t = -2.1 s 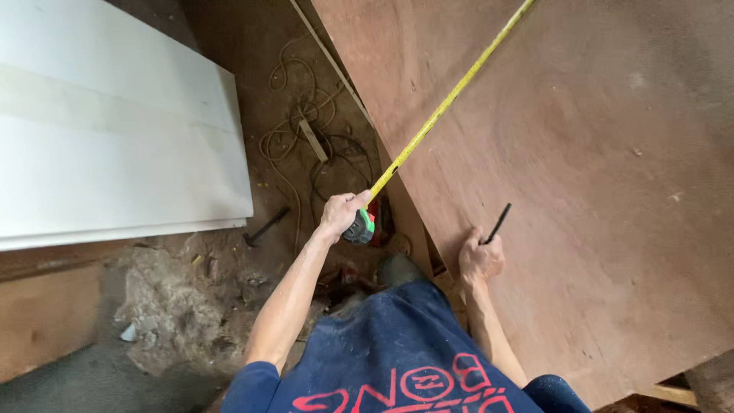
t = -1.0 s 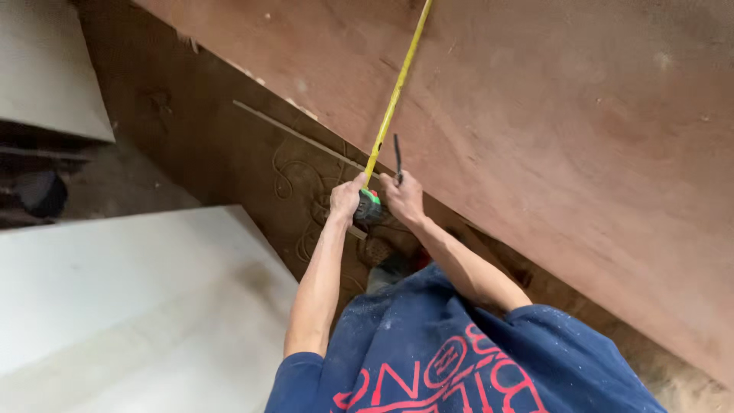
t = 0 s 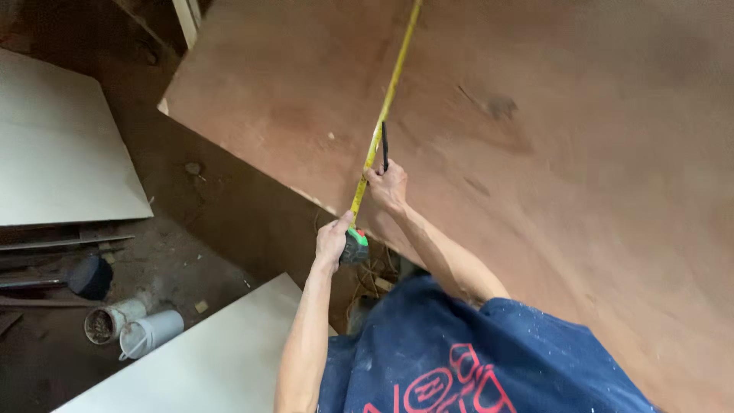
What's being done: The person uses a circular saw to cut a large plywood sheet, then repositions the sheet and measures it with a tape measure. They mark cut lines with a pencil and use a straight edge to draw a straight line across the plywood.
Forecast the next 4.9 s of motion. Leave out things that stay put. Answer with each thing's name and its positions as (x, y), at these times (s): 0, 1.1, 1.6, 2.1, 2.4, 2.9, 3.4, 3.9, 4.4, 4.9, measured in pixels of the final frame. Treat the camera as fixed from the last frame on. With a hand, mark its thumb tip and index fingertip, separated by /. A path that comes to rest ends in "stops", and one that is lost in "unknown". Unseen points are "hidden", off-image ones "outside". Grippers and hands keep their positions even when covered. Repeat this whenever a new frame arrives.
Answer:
green and black tape measure: (354, 245) (288, 198) (284, 194) (280, 197) (277, 196) (276, 196) (276, 197) (276, 198) (301, 206) (328, 208)
black marking pen: (385, 147) (366, 115) (321, 93) (319, 100) hidden hidden hidden (318, 94) (312, 90) (308, 92)
left hand: (351, 213)/(357, 226) (281, 168)/(282, 185) (279, 165)/(280, 181) (277, 168)/(280, 177) (275, 167)/(277, 179) (275, 167)/(277, 179) (275, 168)/(277, 178) (275, 168)/(276, 181) (310, 174)/(313, 190) (340, 174)/(342, 192)
right hand: (368, 170)/(381, 178) (356, 119)/(354, 136) (309, 110)/(308, 110) (319, 89)/(325, 96) (317, 96)/(322, 100) (318, 99)/(323, 98) (317, 98)/(324, 98) (314, 98)/(319, 97) (307, 94)/(310, 97) (303, 98)/(304, 97)

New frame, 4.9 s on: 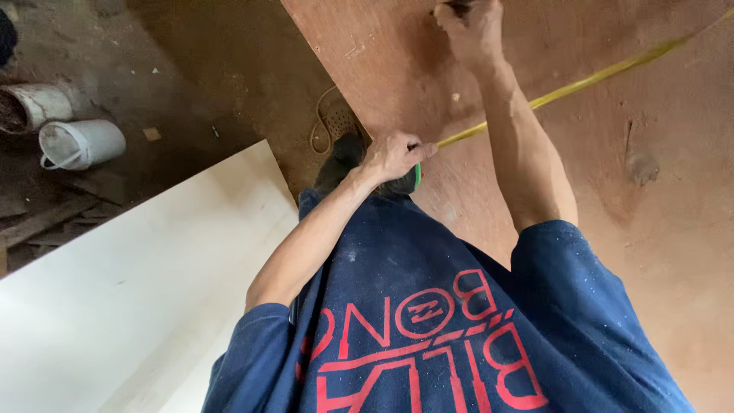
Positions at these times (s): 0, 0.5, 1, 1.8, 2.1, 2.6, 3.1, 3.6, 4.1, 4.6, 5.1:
green and black tape measure: (401, 179) (458, 139) (507, 92) stops
black marking pen: (456, 6) (593, 100) (497, 181) (337, 135) (317, 129) (286, 150) (428, 173) (425, 129) stops
long plywood strip with one white face: hidden hidden hidden (321, 144) (321, 144) (321, 144) (321, 144) (321, 144) (441, 114) (435, 142) (454, 152)
left hand: (435, 148)/(419, 158) (480, 103)/(454, 87) (414, 103)/(421, 89) (267, 148)/(278, 144) (273, 165)/(289, 164) (235, 196)/(249, 193) (354, 173)/(371, 179) (375, 132)/(381, 133) (391, 125)/(395, 127) (377, 144)/(378, 148) (407, 127)/(408, 122)
right hand: (443, 8)/(446, 9) (565, 91)/(548, 103) (476, 185)/(479, 170) (332, 147)/(342, 147) (310, 148)/(327, 152) (290, 167)/(295, 162) (411, 181)/(421, 182) (419, 137)/(433, 133) (430, 135)/(443, 130) (418, 144)/(426, 137) (437, 138)/(443, 133)

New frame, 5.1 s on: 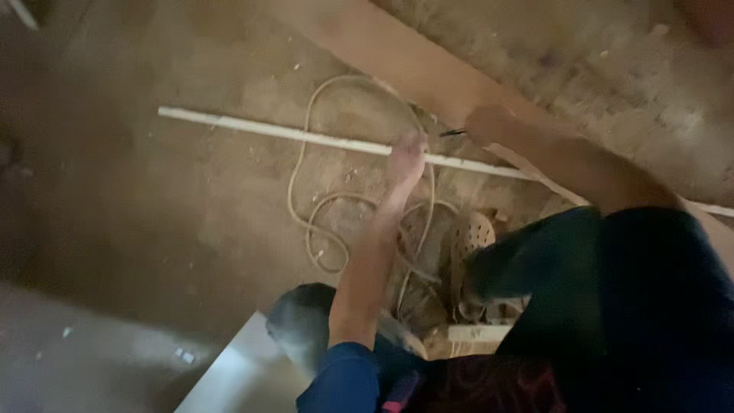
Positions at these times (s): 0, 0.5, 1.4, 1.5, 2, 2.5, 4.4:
black marking pen: (454, 133) (480, 77) (379, 120) (330, 144) hidden hidden outside
long plywood strip with one white face: (516, 124) (489, 114) (389, 153) (363, 176) outside hidden outside
left hand: (422, 137)/(418, 135) (415, 140)/(410, 143) (361, 156)/(371, 151) (329, 185)/(347, 159) outside unknown
right hand: (474, 129)/(476, 116) (483, 104)/(493, 102) (384, 143)/(396, 117) (330, 170)/(346, 140) unknown

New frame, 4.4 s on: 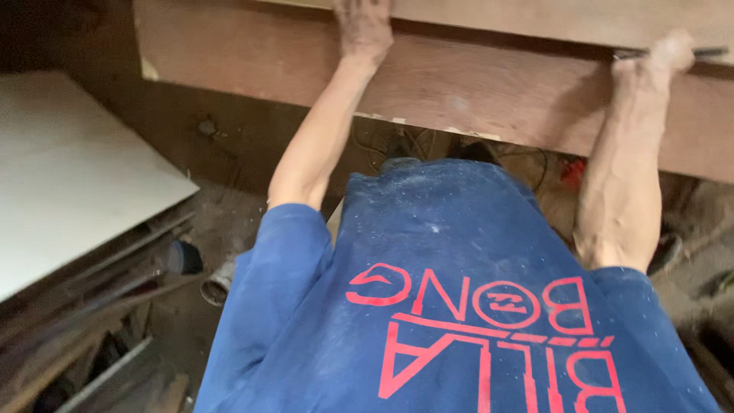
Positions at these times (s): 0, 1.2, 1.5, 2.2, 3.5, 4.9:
black marking pen: (671, 53) outside outside outside (425, 112) (529, 55)
long plywood strip with one white face: (539, 17) (594, 1) outside outside (405, 100) (439, 72)
left hand: (375, 19)/outside (453, 54)/(446, 25) (393, 51)/(376, 28) (378, 43)/(359, 32) (339, 125)/(318, 114) outside
right hand: (674, 16)/(657, 21) (505, 24)/(532, 2) (449, 28)/outside (456, 32)/outside (449, 83)/(468, 83) (497, 40)/(532, 70)

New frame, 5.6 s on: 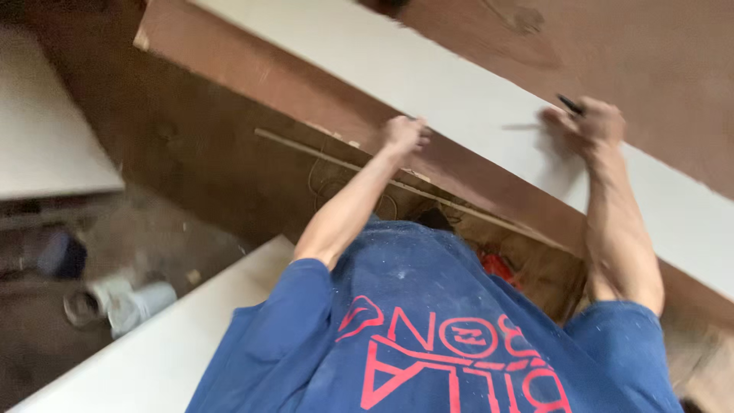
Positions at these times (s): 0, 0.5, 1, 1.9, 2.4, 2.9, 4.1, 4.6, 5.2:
black marking pen: (571, 106) (564, 120) (547, 116) (517, 109) (441, 65) (477, 75) (420, 62) (419, 66) (560, 124)
long plywood strip with one white face: (505, 120) (521, 124) (476, 98) (531, 98) (484, 75) (499, 78) (473, 71) (477, 76) (512, 89)
left hand: (422, 117)/(423, 125) (428, 122)/(422, 117) (387, 99)/(378, 85) (418, 106)/(415, 86) (377, 112)/(365, 99) (384, 108)/(372, 95) (389, 89)/(370, 62) (388, 91)/(369, 67) (437, 109)/(445, 86)
right hand: (549, 112)/(567, 118) (546, 130)/(572, 127) unknown

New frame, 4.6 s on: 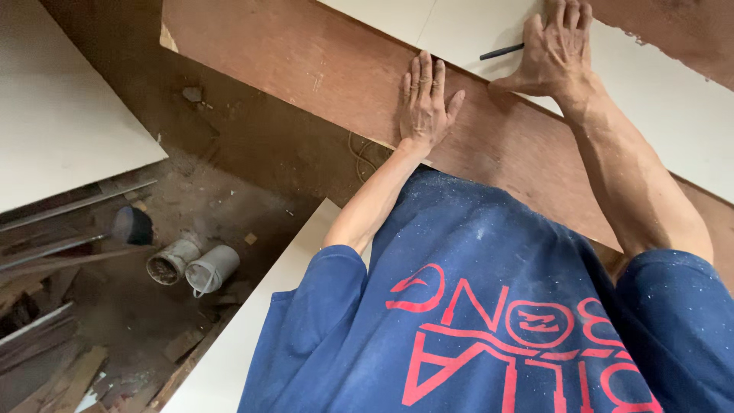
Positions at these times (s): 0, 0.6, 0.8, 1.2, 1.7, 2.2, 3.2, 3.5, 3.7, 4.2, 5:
black marking pen: (502, 52) (694, 141) outside outside outside outside outside outside outside outside outside
long plywood strip with one white face: (585, 69) (638, 100) (729, 150) outside outside stops
left hand: (459, 92)/(436, 59) (526, 124)/(542, 98) (584, 146)/(623, 112) (707, 197)/outside (732, 202)/outside outside outside outside outside (688, 194)/outside (569, 158)/(546, 127)
right hand: (495, 93)/(538, 39) (669, 139)/(668, 156) (711, 192)/(702, 201) outside outside outside outside outside outside outside outside

